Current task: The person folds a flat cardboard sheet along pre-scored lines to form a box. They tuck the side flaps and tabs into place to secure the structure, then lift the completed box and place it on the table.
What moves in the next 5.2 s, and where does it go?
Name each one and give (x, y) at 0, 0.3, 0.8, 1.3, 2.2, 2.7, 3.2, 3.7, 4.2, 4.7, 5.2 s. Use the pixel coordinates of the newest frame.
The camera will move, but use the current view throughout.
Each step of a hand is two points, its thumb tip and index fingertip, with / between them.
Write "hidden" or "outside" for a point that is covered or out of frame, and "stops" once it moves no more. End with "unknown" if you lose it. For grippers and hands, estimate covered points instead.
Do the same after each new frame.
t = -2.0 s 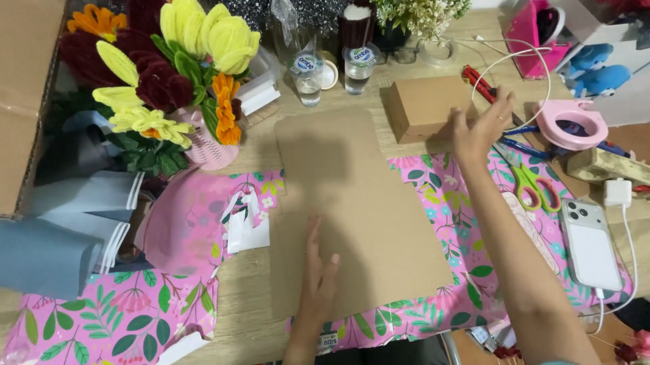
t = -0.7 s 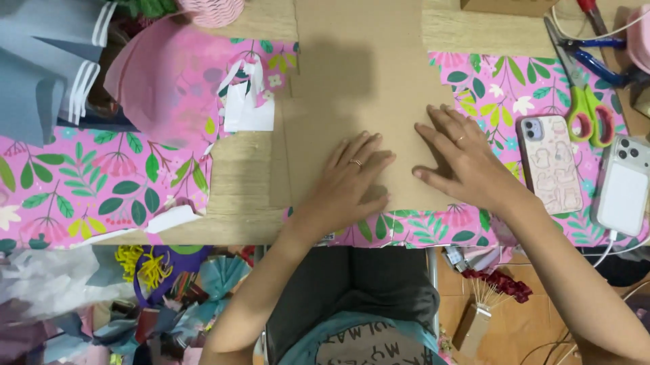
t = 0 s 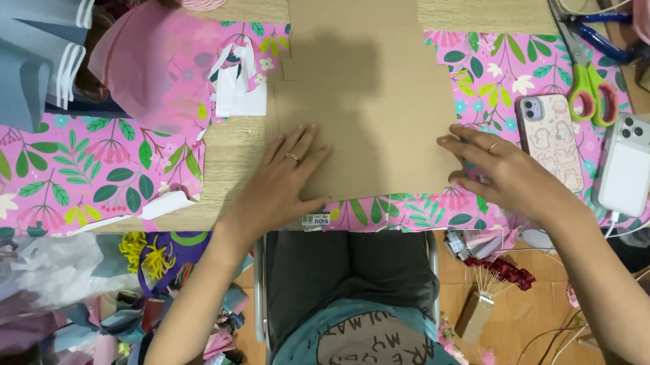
flat brown cardboard box blank: (361, 76) (359, 77) (358, 79) (365, 72) (363, 78) (360, 78) (354, 73) (351, 73) (355, 80) (360, 92) (367, 123)
left hand: (328, 201)/(329, 148) (325, 199)/(327, 150) (332, 188)/(332, 176) (327, 178)/(346, 150) (340, 180)/(322, 169) (330, 171)/(339, 137) (335, 164)/(327, 124) (327, 173)/(284, 124) (345, 168)/(320, 130) (296, 164)/(290, 124) (333, 158)/(345, 143)
right hand: (453, 182)/(441, 142) (450, 182)/(430, 151) (409, 180)/(398, 167) (450, 150)/(430, 150) (427, 161)/(423, 161) (408, 138)/(403, 115) (348, 140)/(371, 95) (294, 155)/(305, 106) (411, 129)/(437, 87) (428, 189)/(445, 148) (477, 248)/(482, 255)

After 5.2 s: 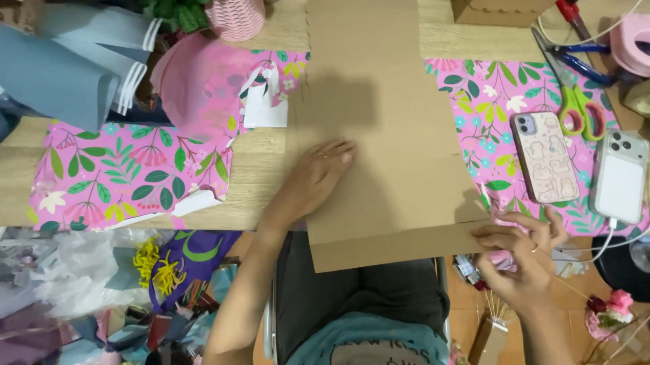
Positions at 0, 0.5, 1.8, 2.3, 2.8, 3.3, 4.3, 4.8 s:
flat brown cardboard box blank: (378, 127) (373, 119) (361, 101) (364, 101) (365, 99) (369, 104) (382, 115) (375, 156)
left hand: (347, 159)/(358, 148) (314, 165)/(323, 147) (320, 140)/(296, 110) (322, 144)/(311, 116) (322, 145)/(313, 117) (322, 145)/(311, 117) (311, 156)/(270, 107) (295, 162)/(299, 174)
right hand: (480, 242)/(485, 247) (488, 100)/(500, 91) (405, 93)/(411, 68) (359, 130)/(373, 92) (315, 136)/(335, 97) (407, 109)/(434, 80) (505, 122)/(507, 104) (479, 195)/(456, 204)

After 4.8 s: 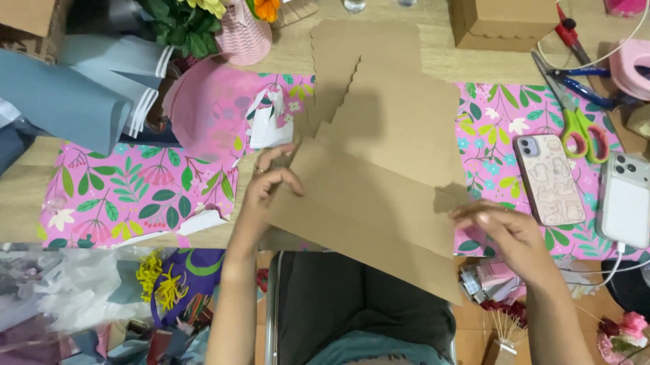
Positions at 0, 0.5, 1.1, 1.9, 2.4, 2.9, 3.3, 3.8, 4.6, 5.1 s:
flat brown cardboard box blank: (376, 177) (374, 177) (395, 169) (371, 180) (371, 181) (370, 174) (368, 166) (366, 178) (373, 194) (341, 184)
left hand: (296, 183)/(300, 195) (370, 196)/(358, 161) (378, 218)/(373, 169) (386, 174)/(368, 138) (384, 180)/(378, 151) (391, 181)/(379, 150) (388, 181)/(379, 152) (385, 184)/(376, 152) (376, 187)/(353, 160) (346, 172)/(329, 142)
right hand: (480, 218)/(457, 226) (473, 130)/(475, 119) (469, 141)/(479, 129) (417, 228)/(398, 178) (408, 201)/(412, 159) (405, 181)/(408, 144) (395, 148)/(399, 112) (381, 106)/(393, 68) (411, 184)/(429, 151) (388, 180)/(398, 152)

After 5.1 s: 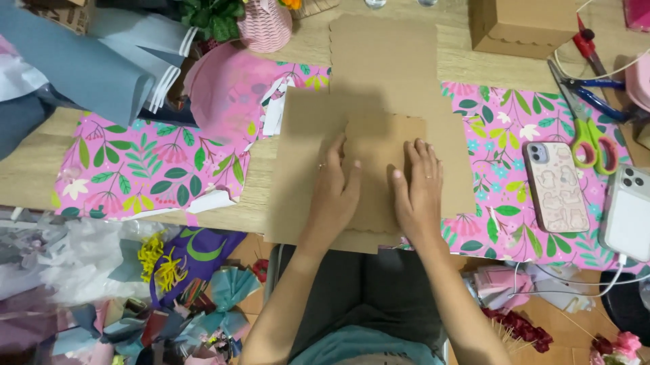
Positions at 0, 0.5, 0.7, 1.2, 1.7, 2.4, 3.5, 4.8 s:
flat brown cardboard box blank: (350, 172) (387, 170) (384, 172) (343, 178) (335, 175) (331, 179) (329, 176) (348, 189)
left hand: (357, 159)/(342, 130) (480, 198)/(479, 162) (476, 199)/(477, 163) (432, 194)/(429, 160) (399, 161)/(396, 138) (418, 184)/(418, 153) (421, 182)/(419, 149) (436, 212)/(443, 192)
right hand: (396, 172)/(408, 146) (559, 161)/(519, 142) (549, 160)/(508, 147) (480, 146)/(472, 123) (442, 144)/(453, 122) (425, 184)/(437, 152) (412, 67)/(438, 36) (464, 198)/(461, 183)

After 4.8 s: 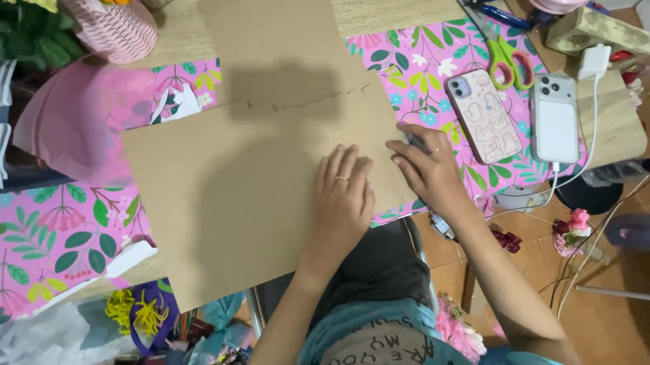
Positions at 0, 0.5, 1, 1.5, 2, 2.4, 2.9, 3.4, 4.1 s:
flat brown cardboard box blank: (274, 188) (279, 183) (276, 182) (274, 182) (277, 184) (278, 186) (279, 183) (281, 179) (277, 174)
left hand: (369, 184)/(370, 160) (393, 231)/(390, 174) (390, 228)/(392, 180) (390, 228)/(392, 182) (391, 229)/(394, 180) (394, 229)/(394, 180) (394, 224)/(387, 182) (380, 217)/(376, 178) (352, 222)/(342, 203)
right hand: (394, 157)/(387, 143) (408, 221)/(403, 192) (400, 197)/(406, 168) (386, 158)/(397, 103) (392, 120)/(391, 117) (407, 142)/(382, 122) (399, 191)/(396, 197) (389, 219)/(387, 196) (385, 208)/(385, 200)

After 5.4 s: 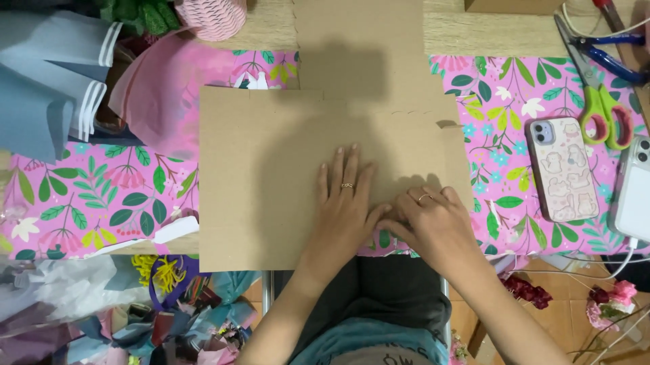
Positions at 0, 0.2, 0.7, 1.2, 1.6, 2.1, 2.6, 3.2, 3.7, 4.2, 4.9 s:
flat brown cardboard box blank: (327, 177) (328, 178) (322, 178) (327, 180) (327, 177) (326, 176) (322, 178) (322, 178) (321, 180) (317, 189) (353, 182)
left hand: (388, 207)/(375, 167) (383, 207)/(374, 165) (384, 209)/(375, 167) (394, 200)/(420, 173) (389, 173)/(370, 134) (391, 175)/(364, 133) (391, 175)/(371, 122) (392, 176)/(385, 137) (388, 174)/(383, 140) (284, 237)/(291, 201) (382, 233)/(383, 215)
right hand: (382, 225)/(405, 221) (387, 221)/(407, 221) (427, 215)/(451, 220) (437, 169)/(434, 165) (426, 126)/(413, 104) (406, 139)/(400, 108) (413, 147)/(391, 122) (415, 160)/(387, 138) (418, 161)/(389, 134) (422, 243)/(413, 218) (437, 234)/(426, 222)

